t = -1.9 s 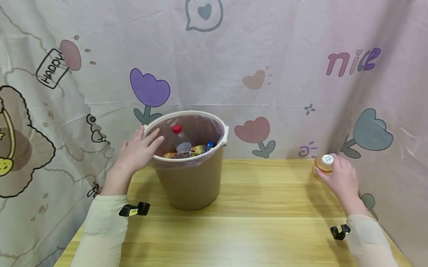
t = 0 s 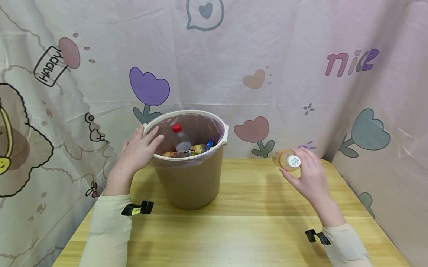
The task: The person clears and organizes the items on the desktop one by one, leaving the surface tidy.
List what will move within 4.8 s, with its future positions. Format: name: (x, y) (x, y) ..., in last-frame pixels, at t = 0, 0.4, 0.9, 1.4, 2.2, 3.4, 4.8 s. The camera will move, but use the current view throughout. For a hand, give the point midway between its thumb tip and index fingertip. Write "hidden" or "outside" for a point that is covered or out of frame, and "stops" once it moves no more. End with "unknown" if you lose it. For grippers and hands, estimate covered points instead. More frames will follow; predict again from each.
orange-labeled plastic bottle with white cap: (285, 159) (276, 154) (262, 145) (254, 136) (241, 131) (221, 130) (190, 144)
right hand: (285, 160) (276, 155) (261, 148) (253, 144) (241, 139) (223, 139) (203, 138)

